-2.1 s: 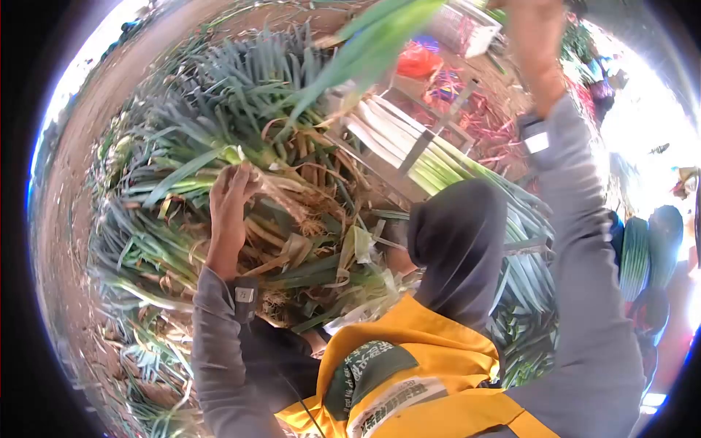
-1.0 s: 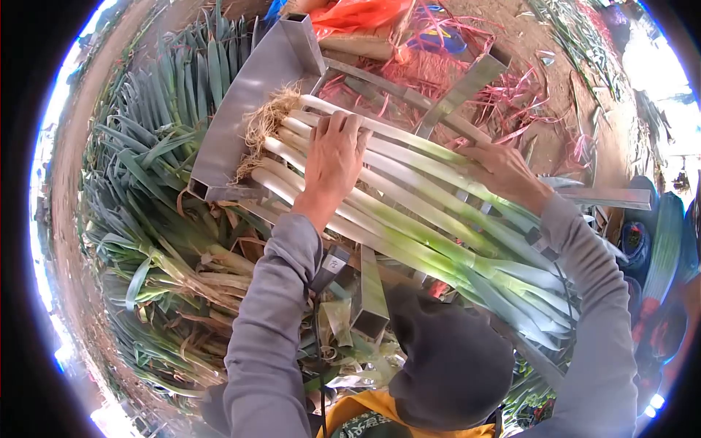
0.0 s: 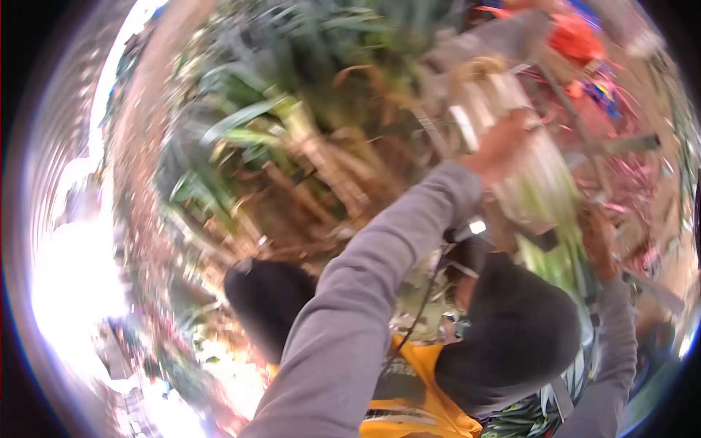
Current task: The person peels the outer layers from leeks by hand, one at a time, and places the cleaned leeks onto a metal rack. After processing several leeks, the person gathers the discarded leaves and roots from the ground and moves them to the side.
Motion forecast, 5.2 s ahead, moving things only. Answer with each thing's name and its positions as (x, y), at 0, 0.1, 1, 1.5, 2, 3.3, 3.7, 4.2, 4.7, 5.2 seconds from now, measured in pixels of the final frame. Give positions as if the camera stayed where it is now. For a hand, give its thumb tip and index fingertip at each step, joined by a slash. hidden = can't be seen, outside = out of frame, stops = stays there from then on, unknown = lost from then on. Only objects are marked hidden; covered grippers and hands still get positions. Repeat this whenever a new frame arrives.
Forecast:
thick leafy leek: hidden hidden (218, 225) (209, 185) (254, 151) (175, 286) (189, 311) (129, 310) (161, 271) (166, 303)
bunch of unpeeled leeks: hidden hidden (234, 217) (228, 172) (280, 147) (226, 222) stops
left hand: (533, 143)/(533, 132) (515, 163)/(514, 149) (305, 347)/(310, 339) (285, 337)/(290, 326) (292, 336)/(300, 324) (205, 249)/(226, 243) (188, 251)/(199, 247) (97, 286)/(99, 270) (124, 260)/(127, 241) (126, 281)/(130, 253)
right hand: (583, 214)/(580, 202) (584, 211)/(582, 198) (249, 267)/(243, 232) (244, 192)/(259, 176) (312, 137)/(328, 126) (197, 329)/(221, 329) outside (283, 391)/(274, 361) (221, 304)/(221, 283) (158, 309)/(158, 292)

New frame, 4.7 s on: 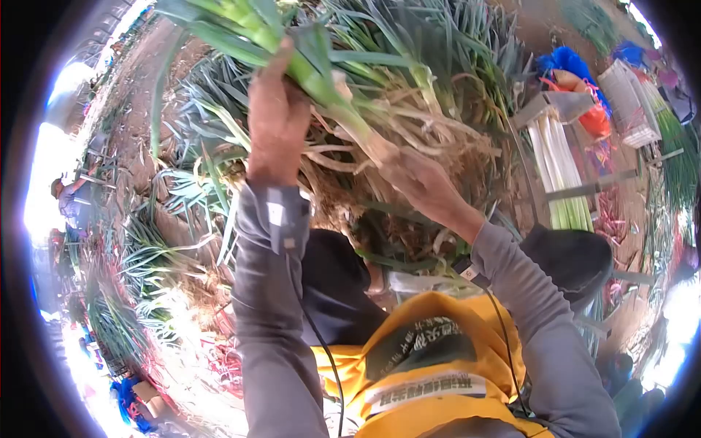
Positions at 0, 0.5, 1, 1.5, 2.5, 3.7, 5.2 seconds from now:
thick leafy leek: (325, 95) (326, 125) (313, 106) (308, 111) (301, 104) (316, 120) (324, 122)
left hand: (285, 44)/(294, 38) (279, 59)/(307, 44) (290, 67)/(297, 61) (240, 69)/(281, 52) (265, 75)/(271, 73) (281, 73)/(297, 67) (275, 67)/(295, 63)
right hand: (381, 173)/(384, 153) (325, 118)/(330, 103) (332, 160)/(337, 143) (378, 183)/(379, 161) (328, 135)/(335, 125) (300, 106)/(308, 95) (329, 126)/(332, 119)

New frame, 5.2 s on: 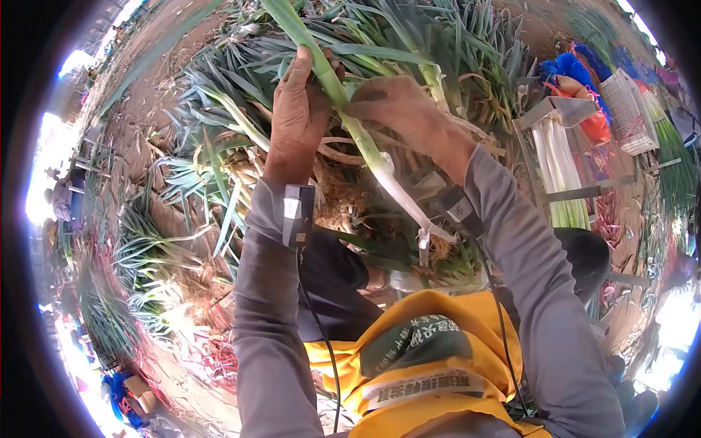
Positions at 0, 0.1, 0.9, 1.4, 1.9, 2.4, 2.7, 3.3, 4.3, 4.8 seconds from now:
thick leafy leek: (345, 109) (343, 112) (331, 122) (311, 123) (340, 95) (327, 106) (313, 113) (326, 103) (298, 140) (306, 151)
strip of leek skin: hidden hidden hidden hidden hidden hidden hidden (359, 140) (423, 257) (461, 314)
left hand: (299, 49)/(319, 48) (301, 50)/(319, 48) (278, 46)/(286, 46) (258, 52)/(269, 50) (306, 55)/(296, 40) (281, 54)/(260, 40) (260, 67)/(238, 54) (279, 52)/(239, 49) (232, 124)/(229, 114) (241, 109)/(245, 115)
right hand: (351, 114)/(352, 107) (347, 121)/(351, 111) (373, 152)/(375, 153) (441, 230)/(439, 225) (355, 117)/(362, 105) (367, 184)/(367, 174) (433, 252)/(435, 249) (367, 161)/(355, 151) (434, 240)/(439, 233) (480, 289)/(483, 280)

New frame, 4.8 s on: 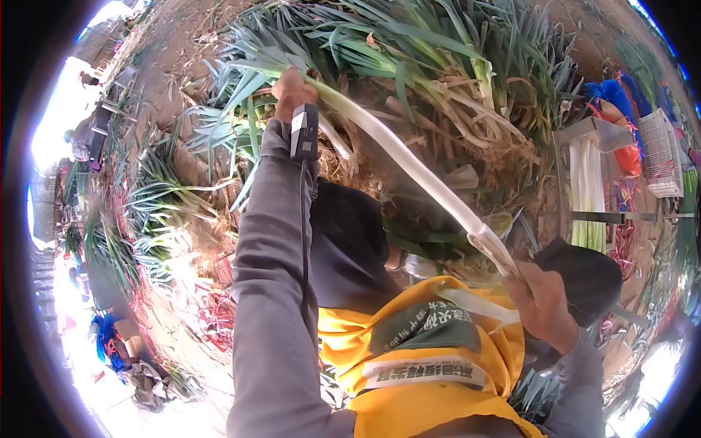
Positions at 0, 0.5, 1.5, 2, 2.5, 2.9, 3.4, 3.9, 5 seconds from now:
thick leafy leek: (356, 115) (323, 97) (392, 43) (603, 83) (625, 202) (624, 237) (612, 233) (614, 224) hidden
strip of leek skin: (482, 304) (546, 334) hidden hidden hidden hidden hidden hidden hidden
left hand: (290, 66)/(292, 72) (280, 71)/(269, 71) (346, 20)/(350, 21) (557, 61)/(562, 70) (602, 156)/(599, 148) (611, 192)/(613, 184) (609, 188)/(618, 181) (609, 186)/(611, 180) (544, 224)/(540, 216)
right hand: (505, 283)/(509, 274) (589, 306)/(593, 300) (438, 223)/(433, 202) (608, 116)/(610, 90) unknown

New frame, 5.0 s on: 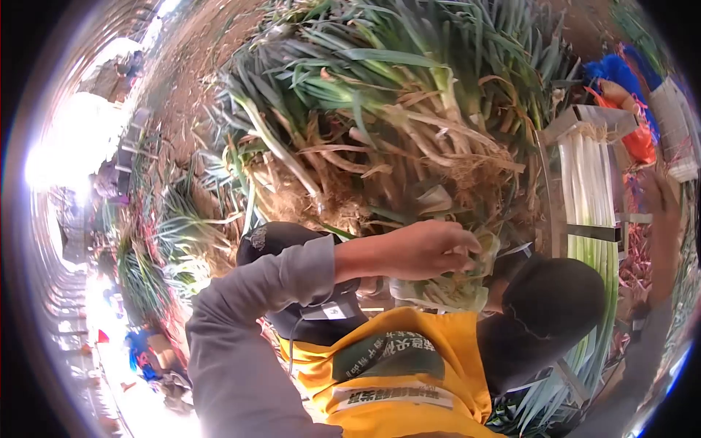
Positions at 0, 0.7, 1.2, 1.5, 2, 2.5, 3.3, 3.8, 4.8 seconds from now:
pale-stemmed leek: (268, 137) (267, 135) (263, 129) (301, 128) (312, 100) (307, 107) (280, 130) (262, 132) (255, 113)
left hand: (468, 265)/(474, 252) (302, 190)/(306, 166) (246, 146)/(257, 144) (245, 113)/(263, 104) (246, 95)/(260, 82) (220, 97)/(243, 79) (200, 120)/(223, 85) (189, 115)/(210, 88) (195, 116)/(195, 116)
right hand: (651, 184)/(647, 171) (294, 184)/(300, 173) (308, 191)/(317, 186) (386, 239)/(378, 204) (304, 140)/(308, 128) (340, 137)/(349, 130) (413, 171)/(419, 172) (355, 226)/(349, 207) (431, 271)/(432, 262)

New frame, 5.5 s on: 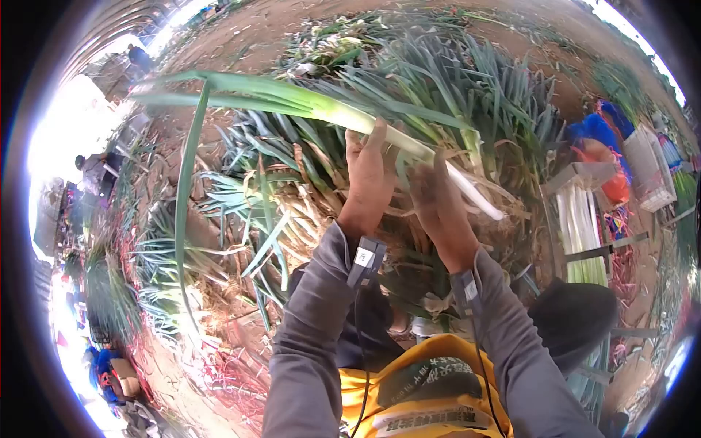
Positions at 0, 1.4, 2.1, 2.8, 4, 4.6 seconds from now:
pale-stemmed leek: (372, 126) (615, 263) (608, 254) (609, 261) hidden hidden
left hand: (382, 122)/(373, 114) (605, 229)/(607, 223) (599, 226)/(600, 221) (600, 225)/(604, 220) (535, 277)/(534, 271) (415, 315)/(412, 315)
right hand: (443, 157)/(424, 161) (618, 279)/(620, 277) (608, 269)/(610, 261) (611, 283)/(611, 282) (619, 198)/(611, 192) (347, 229)/(353, 224)

